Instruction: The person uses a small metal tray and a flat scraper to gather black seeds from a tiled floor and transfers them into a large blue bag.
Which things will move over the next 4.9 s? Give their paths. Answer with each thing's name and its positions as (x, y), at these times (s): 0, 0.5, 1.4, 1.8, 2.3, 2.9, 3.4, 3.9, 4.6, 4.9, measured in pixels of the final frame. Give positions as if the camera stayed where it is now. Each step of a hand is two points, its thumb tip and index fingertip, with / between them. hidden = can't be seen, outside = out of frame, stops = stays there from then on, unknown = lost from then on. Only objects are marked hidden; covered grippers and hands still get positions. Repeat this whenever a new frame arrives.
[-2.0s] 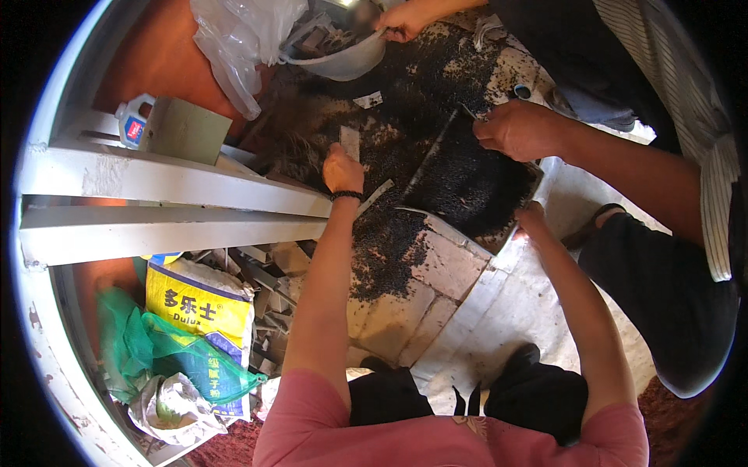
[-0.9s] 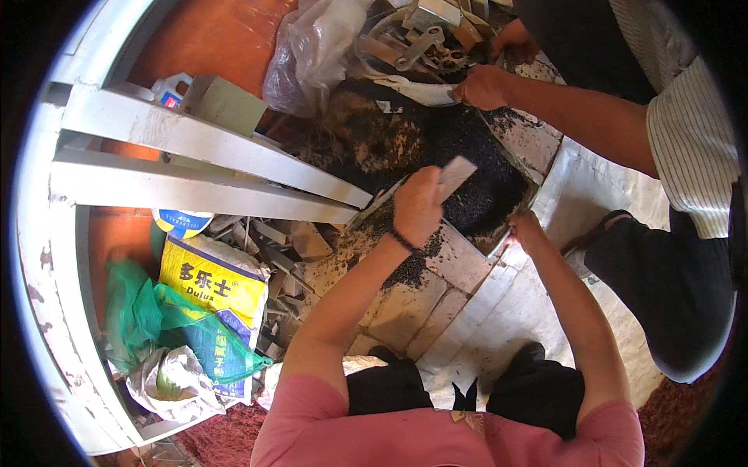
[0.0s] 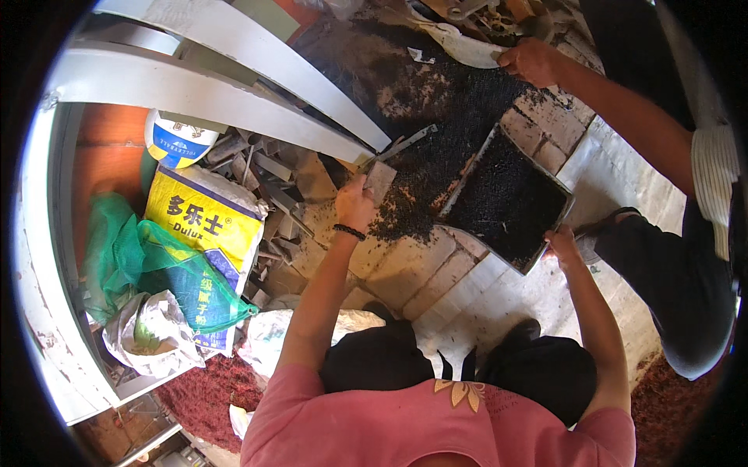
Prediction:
small metal tray: (506, 198) (500, 186) (499, 193) (540, 171) (522, 137) (509, 140) (547, 147) (559, 133) (536, 120) (524, 114)
flat rectangular scraper: (378, 183) (392, 100) (492, 142) (439, 69) (453, 74) (463, 71) (410, 62) (397, 38) (440, 38) (495, 56)
left hand: (368, 188)/(364, 179) (404, 120)/(404, 113) (476, 149)/(479, 143) (436, 81)/(431, 74) (447, 79)/(447, 75) (439, 79)/(447, 70) (389, 66)/(388, 65) (390, 44)/(387, 42) (431, 46)/(432, 46) (486, 63)/(486, 62)
right hand: (546, 231)/(544, 229) (539, 216)/(540, 217) (525, 218)/(525, 216) (573, 199)/(570, 200) (555, 170)/(557, 176) (550, 177)/(546, 176) (582, 181)/(580, 182) (597, 158)/(596, 162) (575, 143)/(579, 151) (559, 137)/(565, 145)

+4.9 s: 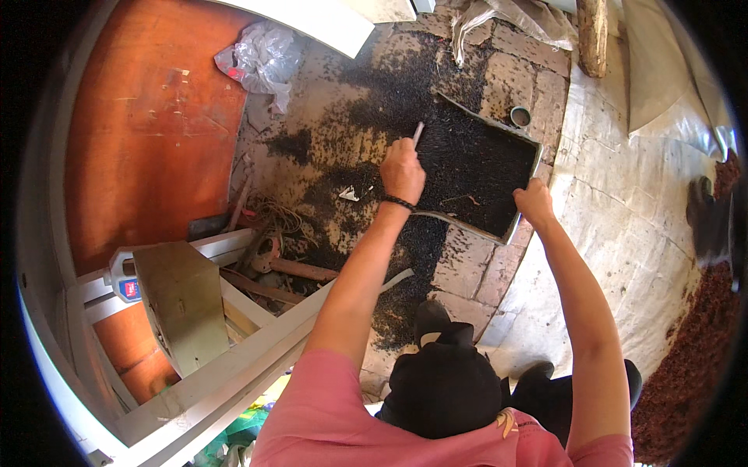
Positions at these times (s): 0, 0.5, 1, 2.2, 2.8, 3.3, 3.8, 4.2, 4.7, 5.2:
small metal tray: (477, 169) (467, 170) (467, 168) (467, 168) (467, 168) (467, 168) (469, 168) (474, 173) (500, 168) (476, 147)
flat rectangular scraper: (417, 135) (406, 167) (368, 253) (374, 228) (374, 208) (368, 190) (349, 124) (330, 70) (366, 73) (431, 92)
white paper scrap: (348, 194) (348, 194) hidden (461, 189) (518, 148) (512, 174) (515, 199) stops
left hand: (412, 150)/(411, 149) (401, 181)/(399, 177) (364, 262)/(349, 257) (370, 238)/(363, 235) (371, 220)/(364, 215) (362, 199)/(354, 195) (347, 131)/(340, 129) (326, 77)/(321, 74) (362, 86)/(359, 80) (421, 105)/(421, 103)
right hand: (521, 189)/(531, 189) (519, 167)/(519, 152) (361, 209)/(355, 200) (472, 180)/(470, 181) (530, 143)/(529, 144) (522, 168)/(518, 164) (531, 158)/(543, 155) (520, 204)/(523, 201) (547, 204)/(547, 208) (523, 176)/(526, 181)

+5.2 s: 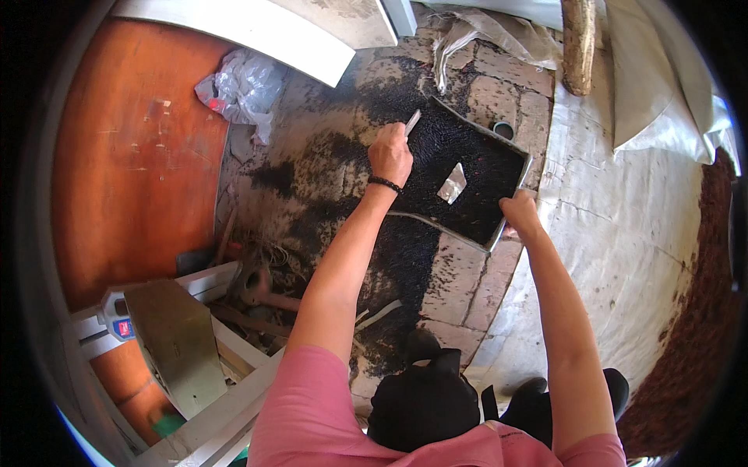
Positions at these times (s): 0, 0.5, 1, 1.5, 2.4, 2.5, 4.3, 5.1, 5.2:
small metal tray: (458, 175) (455, 177) (480, 194) (485, 203) (475, 211) (478, 207) (601, 436) hidden hidden
flat rectangular scraper: (411, 123) (348, 142) (416, 166) (327, 231) (457, 216) (453, 218) hidden hidden hidden
left hand: (401, 136)/(402, 134) (345, 153)/(343, 148) (407, 177)/(405, 173) (326, 238)/(318, 234) (440, 231)/(441, 220) (437, 232)/(437, 223) outside unknown
right hand: (507, 201)/(510, 206) (503, 204)/(503, 206) (531, 213)/(533, 215) (535, 216)/(536, 218) (517, 229)/(519, 233) (518, 230)/(517, 233) (601, 455)/(602, 446) unknown

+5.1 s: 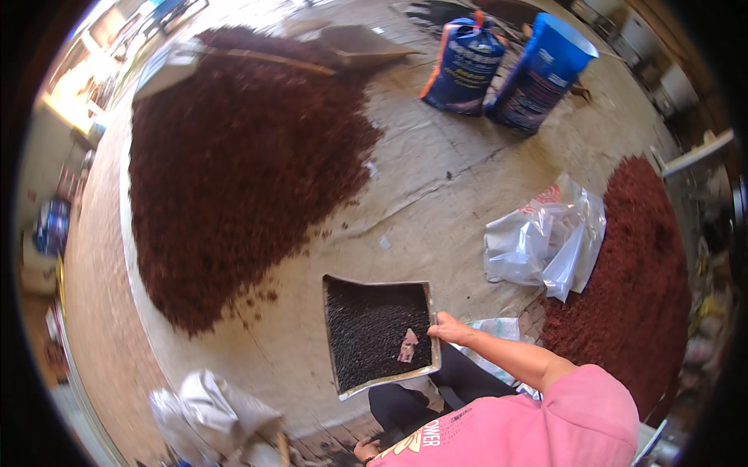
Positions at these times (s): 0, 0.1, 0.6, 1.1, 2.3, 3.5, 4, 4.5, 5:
small metal tray: (379, 334) (385, 322) (432, 288) (479, 258) (526, 255) (438, 305) (438, 308) (436, 295) (419, 286)
left hand: (372, 437)/(374, 438) (350, 427)/(353, 428) (286, 342)/(290, 338) (318, 285)/(324, 283) (476, 217)/(488, 217) (400, 321)/(406, 318) (419, 298)/(417, 304) (419, 289)/(420, 292) (399, 288)/(402, 288)
right hand: (432, 330)/(431, 331) (434, 334)/(434, 332) (443, 337)/(444, 332) (470, 317)/(471, 313) (535, 278)/(534, 280) (425, 318)/(423, 314) (416, 310)/(416, 310) (374, 337)/(372, 337) (410, 348)/(410, 347)

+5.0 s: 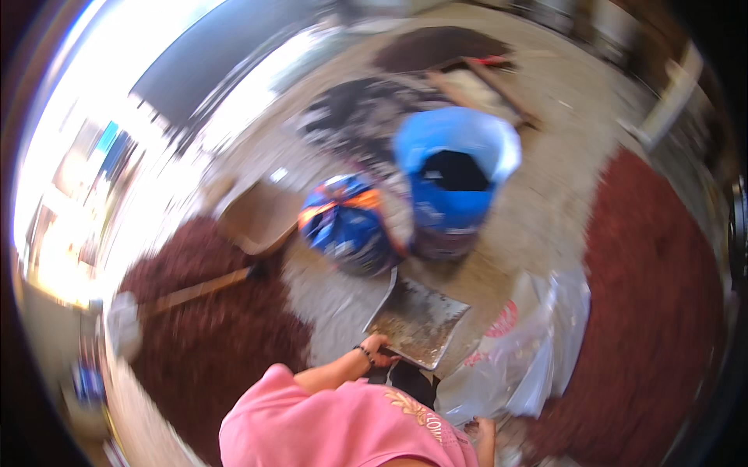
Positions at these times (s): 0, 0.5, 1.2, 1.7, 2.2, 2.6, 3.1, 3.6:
small metal tray: (417, 321) (323, 361) (313, 459) (339, 460) outside (298, 421) (261, 339) (262, 271)
left hand: (390, 340)/(397, 341) (334, 393)/(339, 391) (341, 463)/(350, 459) (368, 463)/(374, 457) outside (319, 450)/(327, 444) (262, 375)/(273, 373) (251, 299)/(263, 302)
right hand: (473, 420)/(473, 420) (470, 346)/(472, 346) (334, 317)/(337, 314) (345, 301)/(348, 301) (392, 326)/(398, 326) (452, 322)/(453, 318) (322, 258)/(324, 243) (346, 199)/(356, 192)

